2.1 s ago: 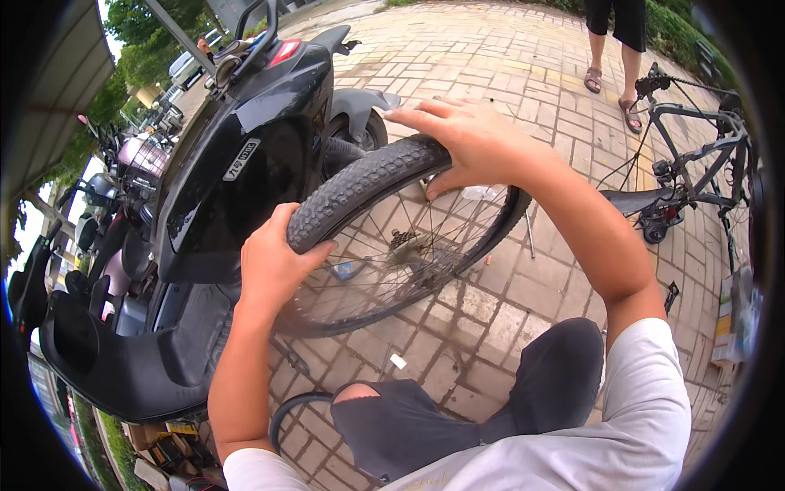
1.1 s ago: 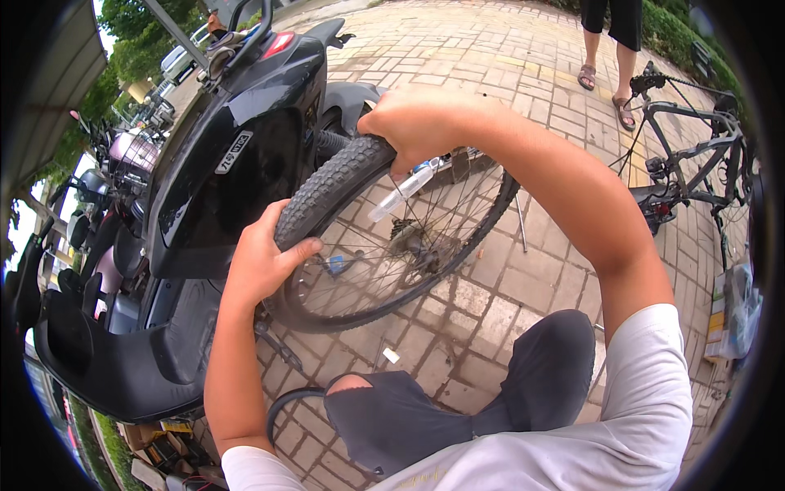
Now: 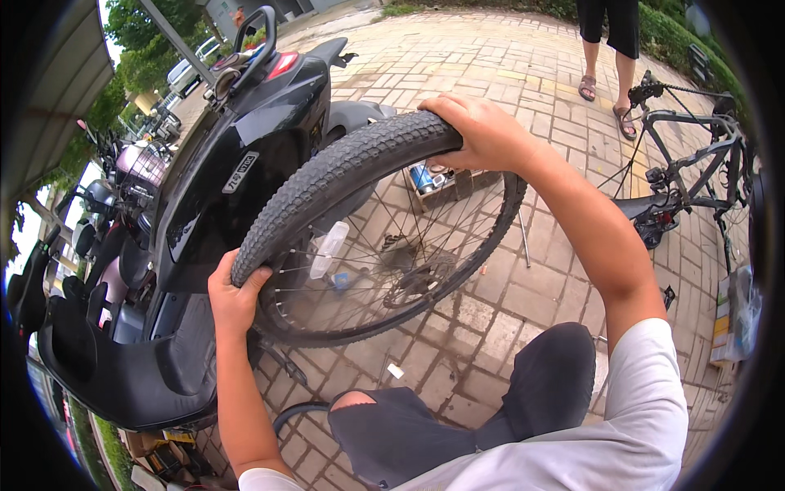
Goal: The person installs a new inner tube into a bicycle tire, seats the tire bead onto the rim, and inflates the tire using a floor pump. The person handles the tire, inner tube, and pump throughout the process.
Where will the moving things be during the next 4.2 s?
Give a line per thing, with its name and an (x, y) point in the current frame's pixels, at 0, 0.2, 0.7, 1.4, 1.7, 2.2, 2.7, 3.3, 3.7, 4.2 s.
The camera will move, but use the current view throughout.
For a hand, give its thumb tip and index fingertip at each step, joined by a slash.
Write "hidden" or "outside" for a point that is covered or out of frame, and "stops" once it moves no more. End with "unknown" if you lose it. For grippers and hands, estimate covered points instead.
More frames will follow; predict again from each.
bicycle rear wheel with black knobby tire: (383, 233) (401, 246) (399, 252) (399, 252) (400, 259) (412, 258) (407, 262) (403, 265) (396, 264) (398, 261)
left hand: (268, 267)/(257, 252) (296, 294)/(291, 277) (308, 287)/(296, 264) (309, 262)/(298, 244) (325, 256)/(311, 239) (343, 220)/(321, 217) (340, 239)/(316, 220) (344, 238)/(325, 219) (339, 229)/(328, 220) (347, 215)/(334, 210)
right hand: (434, 158)/(427, 111) (448, 180)/(427, 139) (451, 191)/(431, 151) (438, 208)/(424, 176) (429, 223)/(411, 191) (410, 233)/(394, 201) (399, 215)/(399, 173) (381, 216)/(388, 192) (369, 212)/(377, 187) (383, 209)/(390, 182)

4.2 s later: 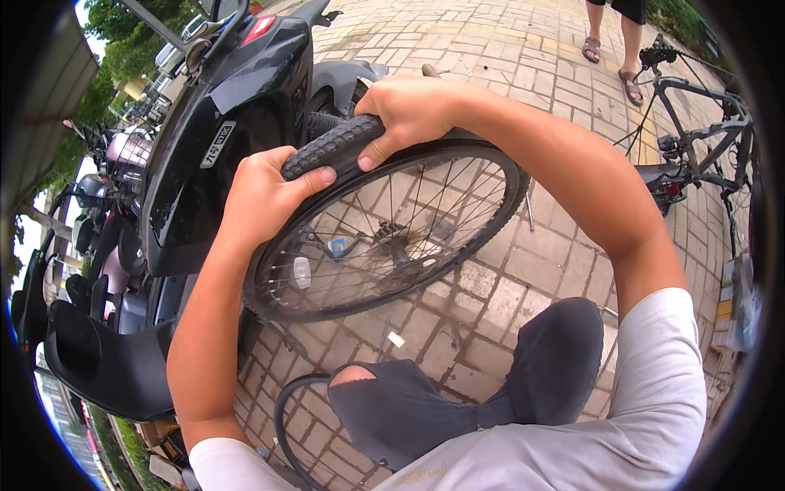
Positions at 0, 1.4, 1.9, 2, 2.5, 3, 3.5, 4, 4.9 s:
bicycle rear wheel with black knobby tire: (386, 227) (407, 206) (388, 211) (393, 208) (372, 219) (358, 229) (327, 228) (367, 214) (367, 214)
left hand: (327, 179)/(314, 175) (271, 272)/(263, 247) (258, 295)/(249, 269) (253, 303)/(232, 269) (221, 282)/(207, 264) (301, 345)/(288, 337) (262, 333)/(257, 328) (423, 358)/(408, 303) (732, 341)/(716, 350)
right hand: (367, 171)/(375, 141) (515, 107)/(506, 76) (533, 183)/(524, 150) (518, 200)/(505, 171) (523, 183)/(515, 151) (349, 139)/(327, 104) (283, 154)/(261, 123) (455, 271)/(379, 314) unknown

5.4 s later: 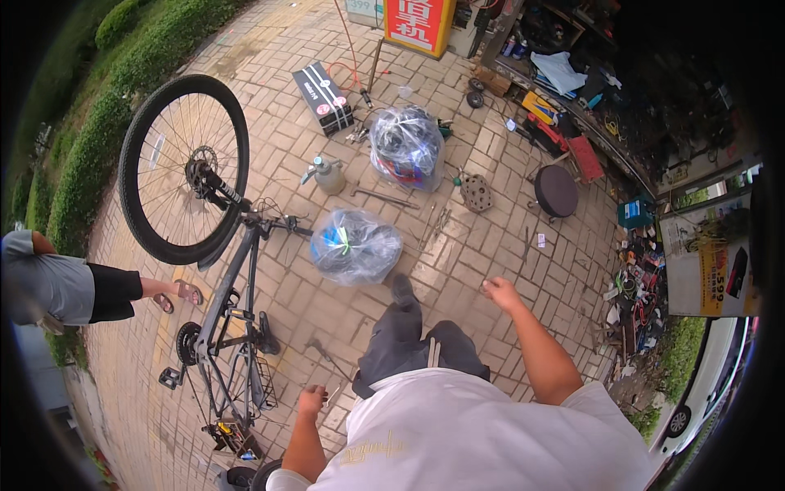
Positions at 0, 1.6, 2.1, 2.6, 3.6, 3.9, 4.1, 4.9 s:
tire inflator with digital gauge and short black hose: hidden (386, 120) (384, 108) (383, 77) (362, 232) (430, 313) (477, 352) outside
orange air hose with coupler: (351, 55) (356, 93) (355, 91) (329, 40) (283, 144) (372, 207) (469, 248) outside
right hand: (482, 283)/(483, 285) (384, 122)/(389, 119) (378, 110)/(387, 107) (377, 77)/(381, 82) (400, 246)/(394, 229) (443, 299)/(414, 318) (486, 340)/(457, 364) outside

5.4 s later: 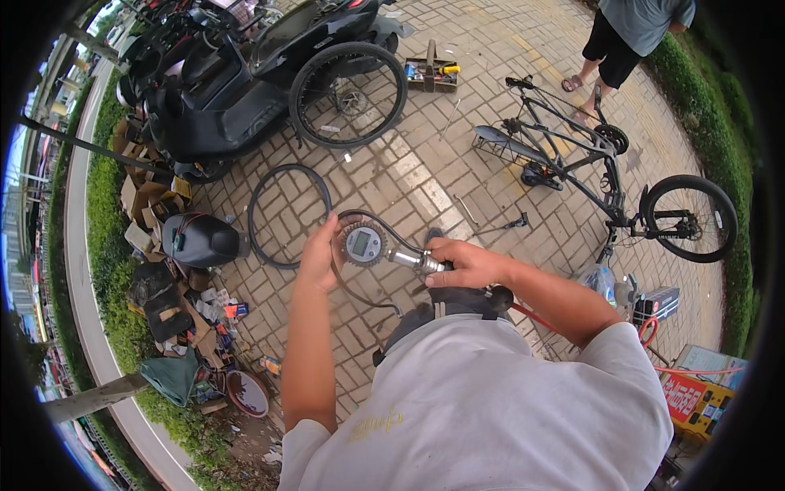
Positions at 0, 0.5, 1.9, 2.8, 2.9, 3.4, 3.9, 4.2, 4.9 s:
tire inflator with digital gauge and short black hose: (365, 245) (350, 161) (326, 57) outside outside (255, 38) (245, 116) (225, 171) (221, 212)
orange air hose with coupler: (515, 306) (400, 205) (541, 235) (481, 138) (483, 118) (447, 87) (439, 146) (399, 116) (250, 68)
left hand: (332, 213)/(358, 218) (384, 162)/(392, 168) (348, 59)/(351, 62) outside outside (264, 26)/(269, 30) (248, 99)/(254, 105) (229, 158)/(233, 161) (215, 209)/(221, 205)
right hand: (429, 286)/(435, 275) (401, 202)/(396, 190) (430, 131)/(449, 125) (354, 29)/(369, 38) (349, 30)/(368, 36) (696, 208)/(700, 205) (654, 280)/(653, 289) (517, 197)/(524, 210) (259, 88)/(268, 101)

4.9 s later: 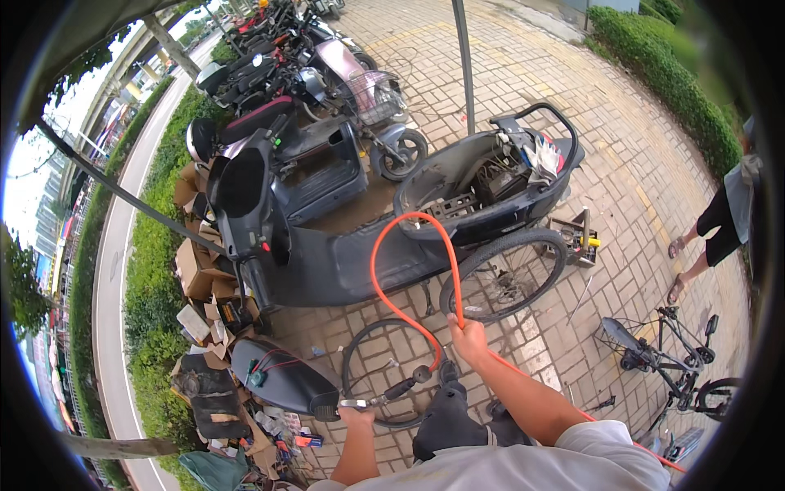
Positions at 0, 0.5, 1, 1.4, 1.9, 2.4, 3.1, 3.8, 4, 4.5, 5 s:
bicycle rear wheel with black knobby tire: (505, 277) (505, 277) (505, 277) (505, 277) (507, 281) (507, 290) (523, 282) stops
tire inflator with digital gauge and short black hose: (343, 404) (440, 370) (574, 416) (574, 358) (562, 311) (557, 318) (526, 317) (527, 317) (530, 317) (529, 316) (527, 306)
orange air hose with coupler: (399, 221) (587, 410) (619, 402) (572, 388) (598, 379) (563, 350) stops
left hand: (336, 400)/(341, 393) (455, 363)/(457, 374) (569, 423)/(572, 409) (519, 330)/(515, 318) (527, 244)/(518, 226) (529, 271)/(521, 259) (534, 280)/(528, 266) stops
right hand: (449, 314)/(454, 330) (595, 465)/(604, 464) (591, 346)/(576, 358) (607, 365)/(598, 365) (577, 333)/(572, 333) (552, 323)/(546, 314) (529, 296)/(526, 296) (529, 282)/(528, 280) (530, 282)/(527, 288) (527, 279)/(522, 287) (530, 281)/(526, 274)

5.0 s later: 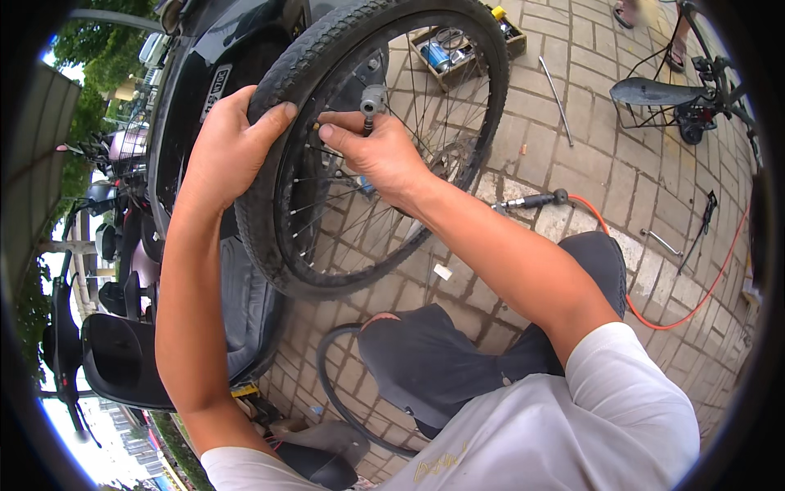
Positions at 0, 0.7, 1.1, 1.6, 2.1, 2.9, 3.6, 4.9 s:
tire inflator with digital gauge and short black hose: (399, 184) (347, 126) (342, 129) (338, 142) (318, 144) (318, 144) (341, 166) (340, 151)
left hand: (293, 105)/(291, 107) (292, 116)/(287, 108) (289, 117)/(283, 109) (293, 129)/(285, 118) (280, 115)/(273, 109) (288, 122)/(279, 118) (283, 149)/(277, 94) (303, 83)/(323, 107)
right hand: (323, 129)/(318, 125) (317, 141)/(315, 135) (309, 144)/(308, 136) (329, 158)/(307, 150) (314, 159)/(311, 142) (315, 160)/(311, 140) (324, 184)/(336, 190) (344, 162)/(355, 153)

